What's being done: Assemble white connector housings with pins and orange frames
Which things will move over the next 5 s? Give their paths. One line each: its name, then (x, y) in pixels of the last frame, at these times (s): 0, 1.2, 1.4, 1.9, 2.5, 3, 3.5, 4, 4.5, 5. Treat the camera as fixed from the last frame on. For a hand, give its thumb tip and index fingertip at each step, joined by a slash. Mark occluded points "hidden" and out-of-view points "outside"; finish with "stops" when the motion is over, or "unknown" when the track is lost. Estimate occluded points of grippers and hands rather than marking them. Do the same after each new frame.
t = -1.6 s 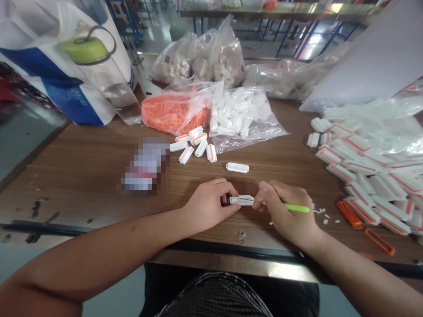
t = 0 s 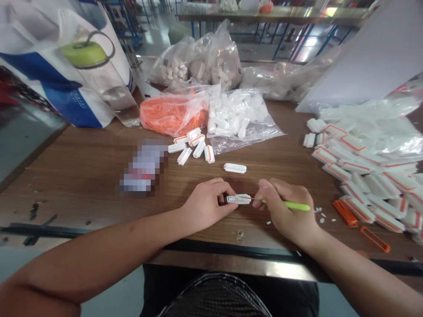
right hand: (258, 183)/(256, 207) (260, 179)/(259, 204) (257, 179)/(258, 203) (258, 179)/(258, 203) (257, 179)/(258, 203) (257, 179)/(257, 202) (264, 176)/(263, 202) stops

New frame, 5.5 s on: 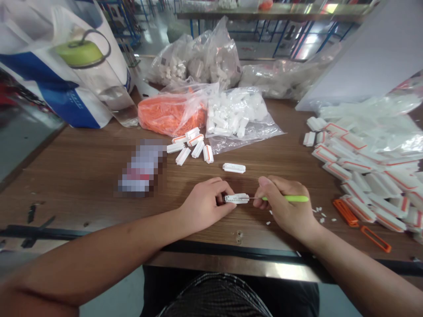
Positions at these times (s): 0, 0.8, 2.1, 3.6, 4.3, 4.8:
green-handled needle tool: (283, 198) (277, 205) (279, 204) (283, 197) (280, 196) (289, 196)
right hand: (259, 179)/(258, 204) (253, 186)/(258, 209) (256, 185)/(260, 210) (261, 177)/(261, 201) (258, 177)/(259, 202) (263, 176)/(262, 201)

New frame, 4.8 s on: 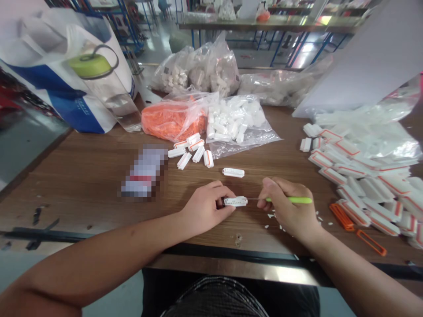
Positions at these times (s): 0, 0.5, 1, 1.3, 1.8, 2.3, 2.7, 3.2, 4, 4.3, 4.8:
green-handled needle tool: (286, 200) (279, 200) (279, 202) (282, 203) (275, 202) (278, 203) (275, 201) (275, 202) (280, 198) (278, 197) (278, 202)
right hand: (261, 180)/(261, 204) (258, 182)/(260, 207) (258, 183)/(259, 208) (259, 184)/(258, 208) (255, 183)/(255, 206) (258, 183)/(256, 206) (255, 183)/(253, 205) (254, 182)/(252, 205) (260, 179)/(260, 202) (259, 179)/(261, 202) (257, 184)/(261, 207)

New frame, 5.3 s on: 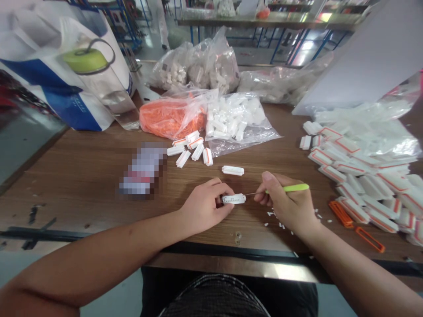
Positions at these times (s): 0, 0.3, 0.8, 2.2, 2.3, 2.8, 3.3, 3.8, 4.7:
green-handled needle tool: (283, 189) (279, 190) (278, 190) (276, 194) (273, 194) (278, 192) (273, 195) (275, 194) (277, 195)
right hand: (262, 174)/(258, 196) (259, 174)/(255, 197) (261, 174)/(256, 197) (258, 178)/(253, 201) (256, 179)/(253, 202) (260, 176)/(256, 199) (255, 181)/(255, 204) (258, 178)/(255, 201) (258, 181)/(257, 205)

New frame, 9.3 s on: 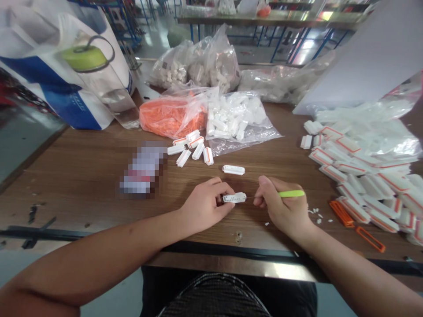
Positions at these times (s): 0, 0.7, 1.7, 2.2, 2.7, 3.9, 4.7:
white connector housing: (234, 198) (234, 199) (238, 181) (250, 176) (247, 182) (250, 193) (251, 194)
green-handled needle tool: (279, 195) (285, 174) (273, 165) stops
orange plastic frame: (340, 213) (340, 213) (335, 204) (337, 194) (297, 178) (259, 192) (258, 191)
left hand: (230, 203)/(234, 200) (231, 204)/(235, 198) (243, 189)/(236, 183) (258, 183)/(250, 181) (255, 189)/(247, 186) (264, 209)/(254, 195) (264, 210)/(255, 195)
right hand: (262, 178)/(259, 202) (269, 164)/(272, 180) (341, 215)/(341, 219) (343, 201)/(341, 205) (312, 176)/(308, 180) (263, 200)/(261, 209) (262, 200)/(261, 203)

